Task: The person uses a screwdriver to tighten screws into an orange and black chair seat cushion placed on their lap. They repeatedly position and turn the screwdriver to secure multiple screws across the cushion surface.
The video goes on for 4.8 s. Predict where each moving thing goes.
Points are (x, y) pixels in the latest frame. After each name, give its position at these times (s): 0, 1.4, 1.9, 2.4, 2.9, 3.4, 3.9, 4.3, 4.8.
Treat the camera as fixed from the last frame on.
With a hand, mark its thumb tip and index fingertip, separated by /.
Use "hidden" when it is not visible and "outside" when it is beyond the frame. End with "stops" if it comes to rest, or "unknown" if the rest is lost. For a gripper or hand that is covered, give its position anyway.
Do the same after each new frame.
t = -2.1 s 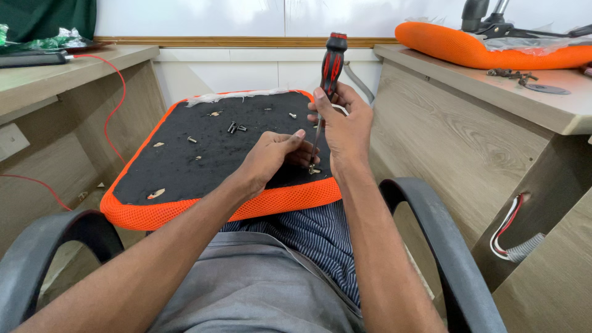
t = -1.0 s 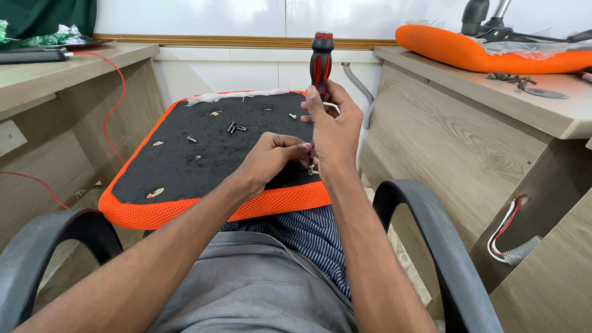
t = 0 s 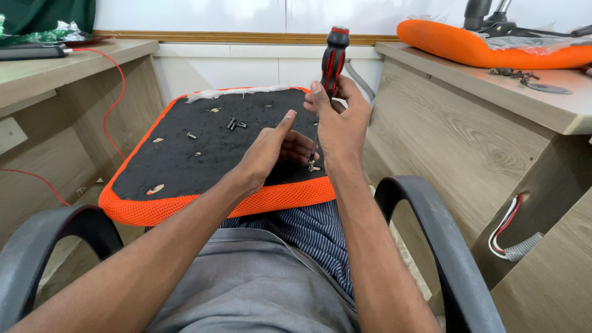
red and black screwdriver: (329, 80) (318, 75) (320, 78) (318, 79) (318, 79) (314, 78) (315, 79) (329, 77) (326, 77)
left hand: (288, 111)/(312, 149) (313, 162)/(318, 154) (315, 159)/(316, 157) (316, 154)/(316, 158) (313, 161)/(316, 156) (312, 165)/(316, 156) stops
right hand: (316, 81)/(320, 78) (309, 79)/(297, 84) (310, 90)/(314, 84) (308, 89)/(314, 82) (312, 89)/(315, 82) (314, 89)/(314, 82) (305, 91)/(311, 85) (328, 82)/(315, 85) (321, 84)/(318, 84)

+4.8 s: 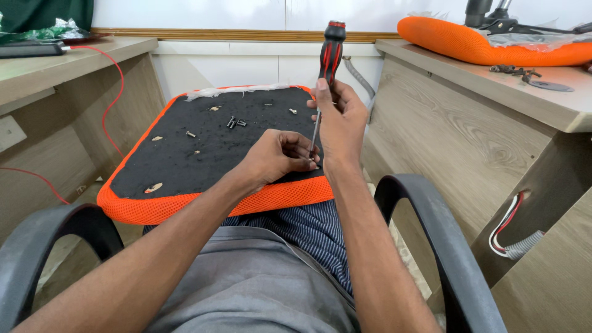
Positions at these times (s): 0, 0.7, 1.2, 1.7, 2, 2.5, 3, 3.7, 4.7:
left hand: (312, 166)/(316, 156) (314, 164)/(316, 156) (315, 165)/(315, 158) (315, 165)/(316, 157) (313, 166)/(316, 158) (315, 166)/(317, 157) (315, 165)/(317, 158) (315, 165)/(316, 157) (316, 151)/(318, 149)
right hand: (321, 83)/(318, 83) (319, 84)/(324, 81) (328, 84)/(318, 82) (313, 85)/(319, 80) (322, 87)/(318, 75) (317, 86)/(310, 84) (316, 86)/(317, 85) (322, 88)/(315, 81) (319, 79)/(306, 77)

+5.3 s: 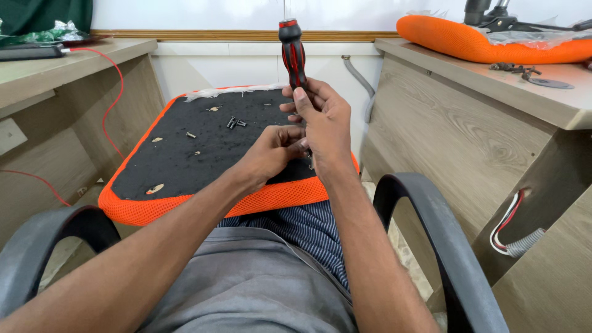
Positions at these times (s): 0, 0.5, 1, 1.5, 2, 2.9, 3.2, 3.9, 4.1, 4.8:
red and black screwdriver: (298, 79) (302, 75) (330, 76) (308, 76) (303, 75) (301, 78) (309, 76) (310, 74) (322, 76) (312, 76)
right hand: (298, 90)/(291, 82) (303, 81)/(302, 78) (327, 83)/(317, 84) (304, 87)/(303, 83) (308, 80)/(302, 79) (291, 89)/(301, 77) (309, 85)/(307, 81) (301, 90)/(306, 86) (313, 85)/(315, 84) (313, 85)/(305, 85)

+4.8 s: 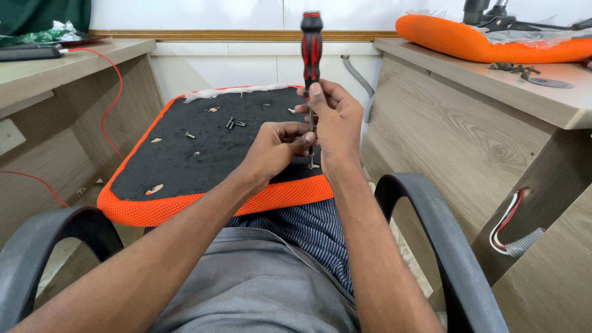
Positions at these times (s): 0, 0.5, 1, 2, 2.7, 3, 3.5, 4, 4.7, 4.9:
red and black screwdriver: (312, 75) (305, 75) (303, 75) (298, 76) (303, 75) (306, 74) (299, 74) (308, 73) (303, 74) (308, 73)
right hand: (313, 85)/(305, 85) (307, 84)/(299, 84) (296, 88)/(297, 83) (297, 88)/(298, 85) (298, 88)/(299, 85) (297, 88)/(300, 85) (297, 85)/(298, 80) (311, 84)/(302, 81) (302, 87)/(297, 85) (305, 85)/(299, 85)

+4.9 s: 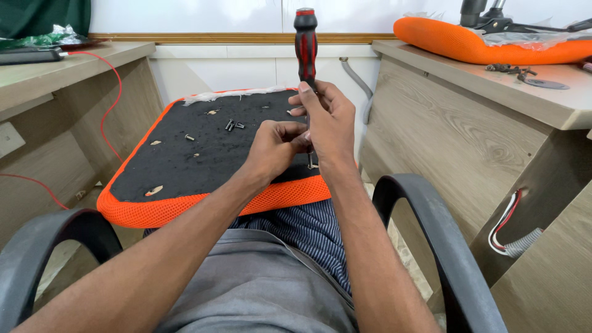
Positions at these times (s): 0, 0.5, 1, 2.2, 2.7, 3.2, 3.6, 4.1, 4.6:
red and black screwdriver: (307, 75) (305, 76) (303, 75) (316, 74) (294, 77) (311, 75) (296, 76) (314, 73) (306, 73)
right hand: (305, 86)/(299, 86) (300, 84)/(302, 84) (298, 86)/(301, 81) (310, 88)/(310, 87) (288, 91)/(295, 82) (305, 84)/(302, 87) (292, 87)/(296, 84) (307, 79)/(299, 84) (302, 77)/(295, 81)

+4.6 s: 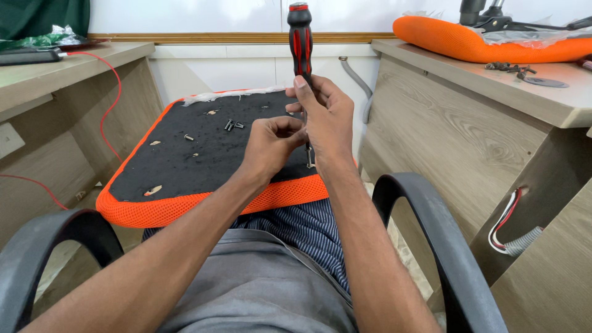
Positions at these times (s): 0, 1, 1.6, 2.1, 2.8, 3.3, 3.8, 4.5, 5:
red and black screwdriver: (302, 72) (314, 72) (322, 71) (314, 72) (309, 73) (300, 73) (290, 74) (306, 73) (315, 72)
left hand: (309, 132)/(312, 131) (311, 134)/(311, 132) (307, 153)/(309, 139) (313, 155)/(306, 143) (307, 138)/(307, 135) (305, 130)/(314, 129) (304, 134)/(309, 130) (308, 133)/(312, 132) (311, 137)/(311, 135)
right hand: (298, 77)/(292, 80) (306, 80)/(310, 82) (316, 75)/(308, 77) (311, 82)/(306, 71) (295, 80)/(295, 77) (297, 80)/(294, 77) (288, 86)/(290, 81) (297, 84)/(299, 82) (303, 78)/(301, 73)

